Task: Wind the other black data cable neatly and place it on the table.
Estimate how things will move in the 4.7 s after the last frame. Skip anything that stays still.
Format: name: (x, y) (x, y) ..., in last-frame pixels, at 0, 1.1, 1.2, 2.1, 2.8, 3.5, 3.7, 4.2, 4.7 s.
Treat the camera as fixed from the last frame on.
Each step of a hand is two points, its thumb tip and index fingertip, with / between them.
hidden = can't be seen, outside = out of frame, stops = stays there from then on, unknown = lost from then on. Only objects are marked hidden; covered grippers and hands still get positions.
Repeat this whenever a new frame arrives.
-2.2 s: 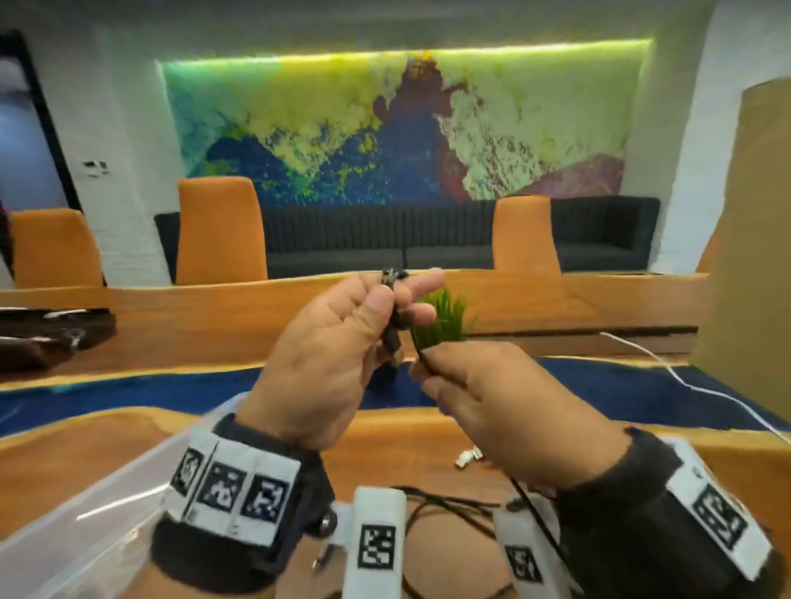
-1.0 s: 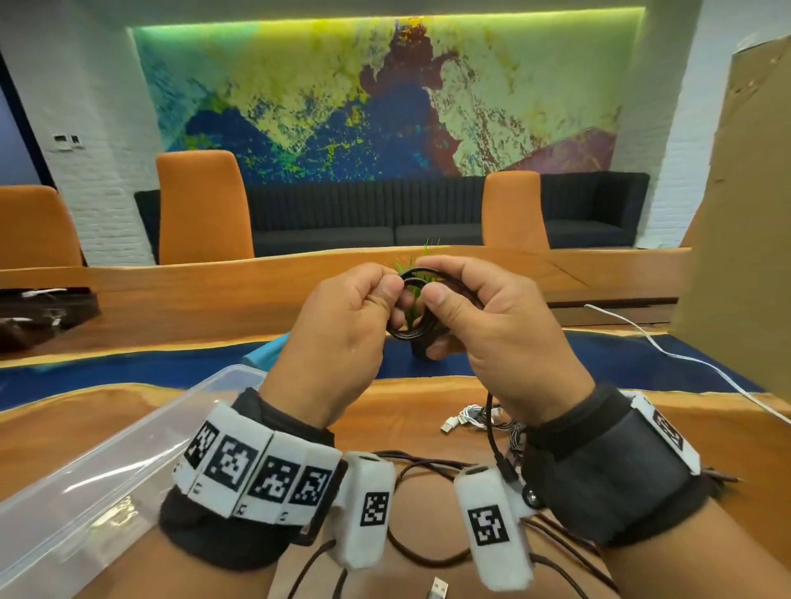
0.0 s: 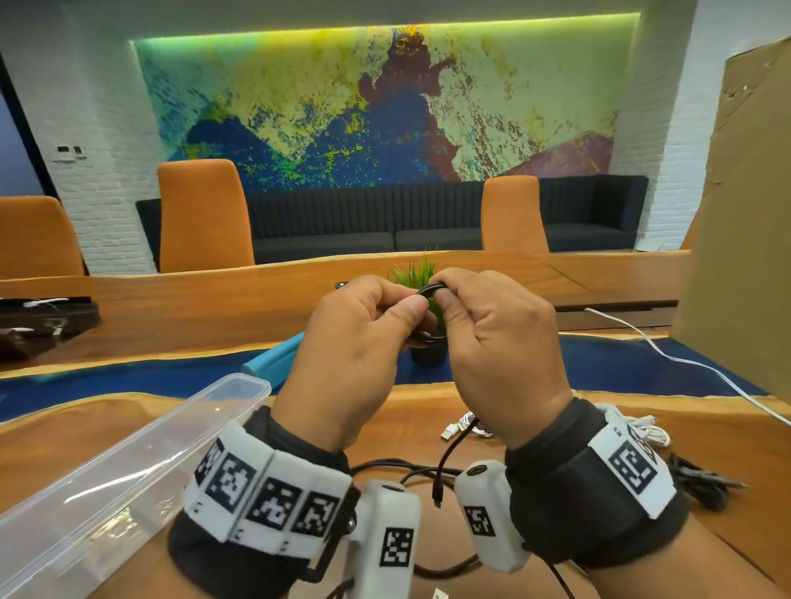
thin black data cable: (429, 314) (418, 305) (419, 307) (384, 309) (419, 299) (383, 279) (335, 278) (421, 313) (392, 313)
left hand: (414, 299)/(425, 300) (389, 291)/(399, 283) (391, 295)/(403, 284) (370, 303)/(376, 295) (387, 294)/(400, 286) (354, 271)/(364, 263) (314, 266)/(327, 263) (403, 294)/(427, 294) (381, 292)/(397, 283)
right hand: (445, 285)/(432, 288) (474, 272)/(454, 268) (473, 275)/(454, 271) (540, 218)/(520, 219) (504, 257)/(485, 267) (404, 352)/(395, 314) (377, 410)/(371, 415) (450, 289)/(438, 301) (448, 291)/(433, 287)

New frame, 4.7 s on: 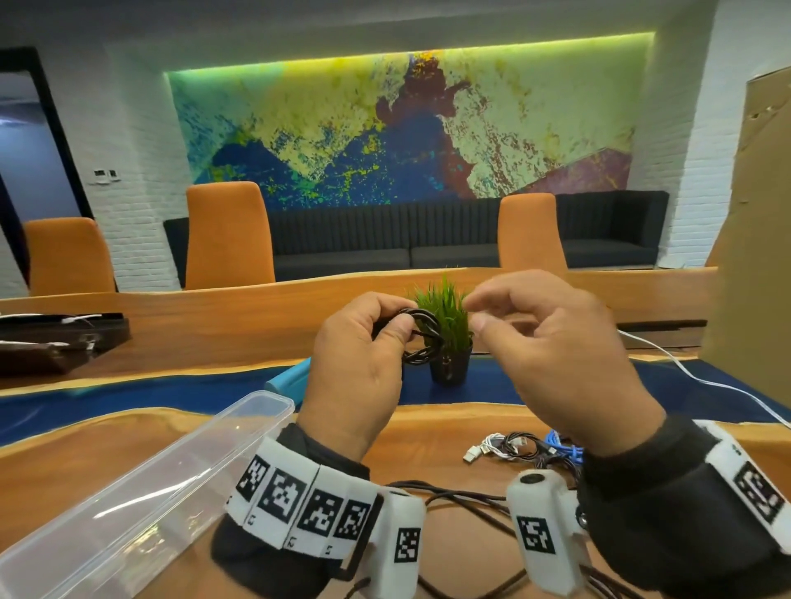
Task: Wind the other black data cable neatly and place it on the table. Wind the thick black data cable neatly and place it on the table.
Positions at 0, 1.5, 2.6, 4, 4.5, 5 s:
thin black data cable: (418, 336) (450, 363) (451, 351) (570, 333) (608, 465) (620, 496)
thick black data cable: (467, 504) (467, 504) (467, 504) (467, 504) outside outside
left hand: (407, 316)/(423, 307) (440, 337)/(447, 333) (438, 334)/(449, 343) (454, 330)/(463, 341) outside outside
right hand: (475, 316)/(459, 312) (458, 336)/(447, 340) (453, 341)/(440, 323) (584, 308)/(578, 312) (611, 450)/(614, 445) outside

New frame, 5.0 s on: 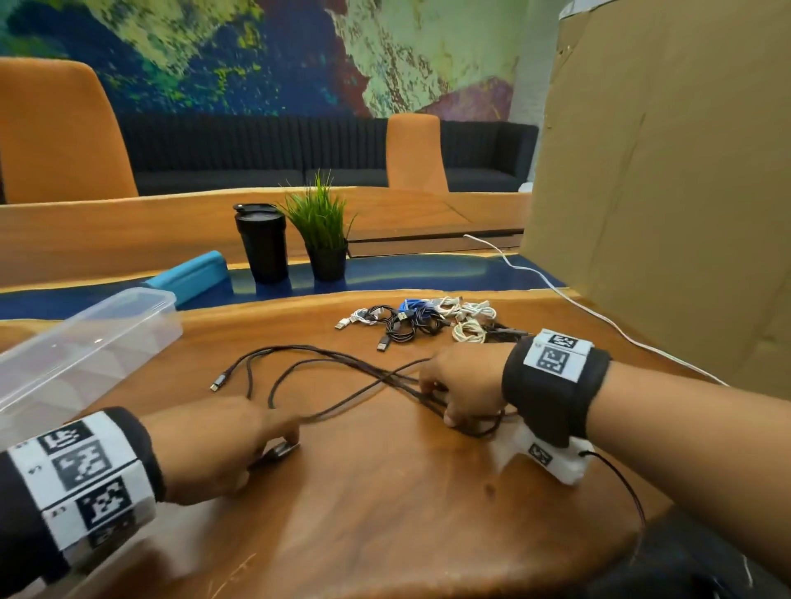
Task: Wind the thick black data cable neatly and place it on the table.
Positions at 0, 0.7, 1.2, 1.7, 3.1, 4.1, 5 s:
thick black data cable: (383, 378) (209, 377) (256, 336) (293, 198) (134, 79) (162, 44) (156, 80)
left hand: (260, 466)/(305, 445) (199, 181)/(193, 158) (123, 91)/(142, 49) outside (180, 53)/(164, 77) (182, 52)/(200, 129) (159, 57)/(164, 124)
right hand: (443, 419)/(424, 392) (164, 281)/(188, 230) (159, 123)/(162, 179) outside (147, 165)/(212, 213) (191, 52)/(224, 83) (185, 47)/(211, 94)

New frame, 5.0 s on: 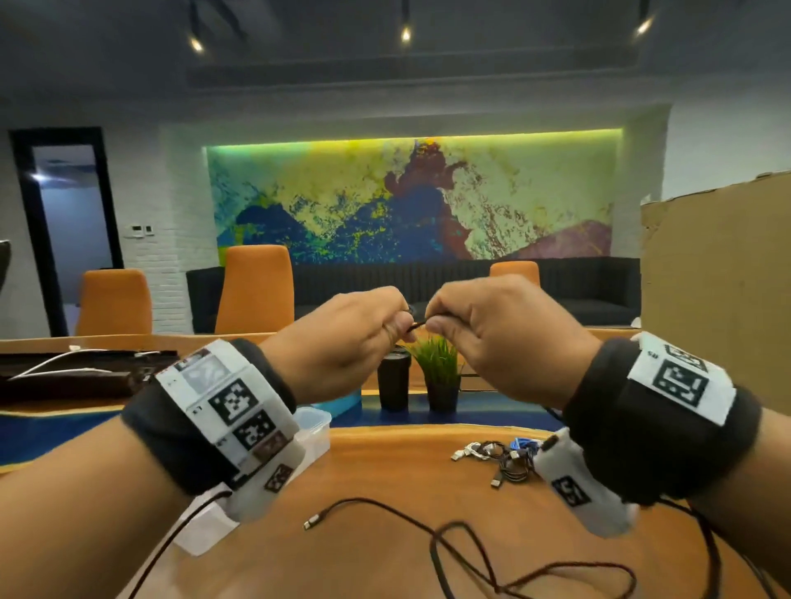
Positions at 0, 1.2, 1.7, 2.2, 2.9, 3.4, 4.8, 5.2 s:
thick black data cable: (413, 329) (398, 317) (418, 357) (401, 316) (400, 323) (414, 353) (406, 331) (417, 327)
left hand: (410, 314)/(403, 339) (408, 279)/(422, 296) (437, 377)/(407, 378) (411, 274)/(419, 298) (402, 280)/(418, 297) (420, 359)/(396, 366) (415, 293)/(410, 324) (419, 279)/(423, 315)
right hand: (427, 315)/(428, 327) (422, 372)/(417, 384) (434, 347)/(443, 355) (393, 422)/(381, 418) (412, 399)/(404, 405) (435, 355)/(446, 373) (414, 305)/(402, 289) (430, 283)/(416, 293)

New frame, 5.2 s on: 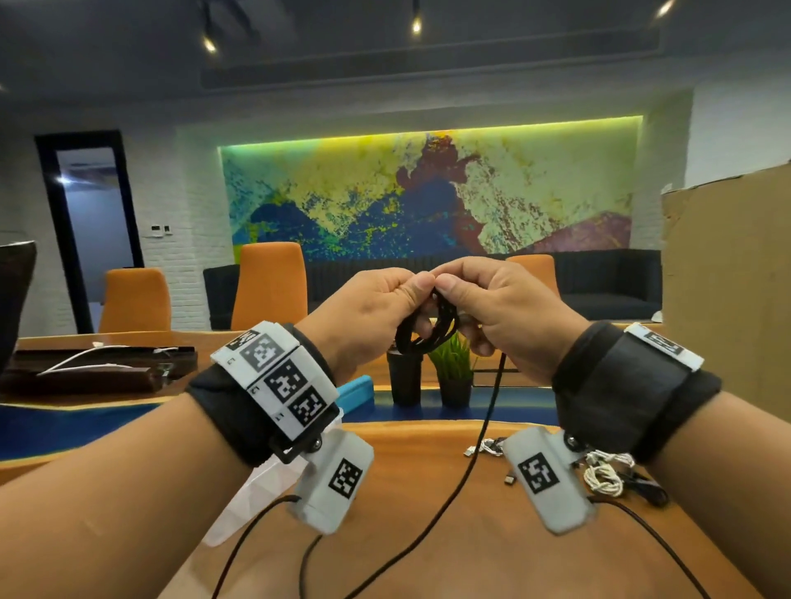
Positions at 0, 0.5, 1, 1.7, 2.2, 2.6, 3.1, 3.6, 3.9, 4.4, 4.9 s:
thick black data cable: (426, 322) (436, 307) (419, 313) (451, 345) (437, 367) (438, 368) (434, 365) (431, 366) (371, 334) (395, 326) (421, 342)
left hand: (427, 273)/(432, 310) (415, 256)/(432, 281) (429, 266)/(438, 294) (445, 308)/(447, 333) (422, 329)/(429, 350) (430, 337)/(440, 349) (421, 340)/(438, 347) (418, 344)/(428, 343) (353, 316)/(357, 321) (372, 308)/(374, 311) (403, 316)/(407, 326)
right hand: (439, 277)/(424, 287) (443, 258)/(423, 269) (412, 409)/(408, 424) (452, 331)/(450, 341) (442, 352)/(423, 338) (448, 350)/(433, 328) (445, 347)/(428, 336) (438, 347)/(421, 333) (482, 347)/(467, 344) (515, 327)/(504, 328) (437, 332)/(424, 332)

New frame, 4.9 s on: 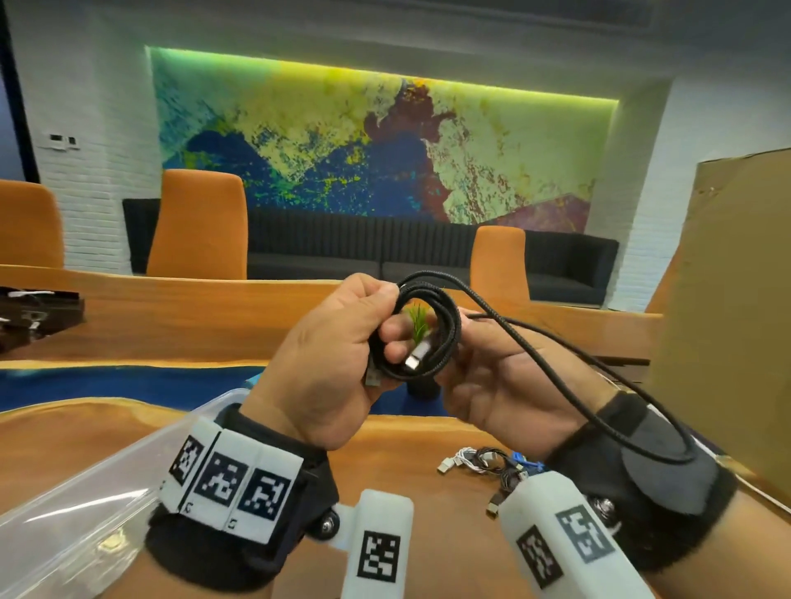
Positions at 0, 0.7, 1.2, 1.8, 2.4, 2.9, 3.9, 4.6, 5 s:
thick black data cable: (417, 330) (317, 276) (408, 309) (426, 316) (439, 324) (443, 329) (427, 324) (421, 339) (377, 332)
left hand: (390, 282)/(397, 301) (276, 243)/(286, 258) (367, 265)/(378, 284) (390, 275)/(415, 286) (398, 287)/(417, 296) (424, 312)/(421, 303) (411, 315)/(397, 299) (390, 316)/(398, 311) (348, 308)/(362, 306)
right hand: (445, 316)/(419, 312) (568, 482)/(578, 494) (426, 359)/(404, 380) (446, 347)/(429, 333) (447, 346)/(444, 292) (438, 347)/(446, 348) (435, 338)/(435, 357) (477, 344)/(477, 365) (412, 434)/(391, 446)

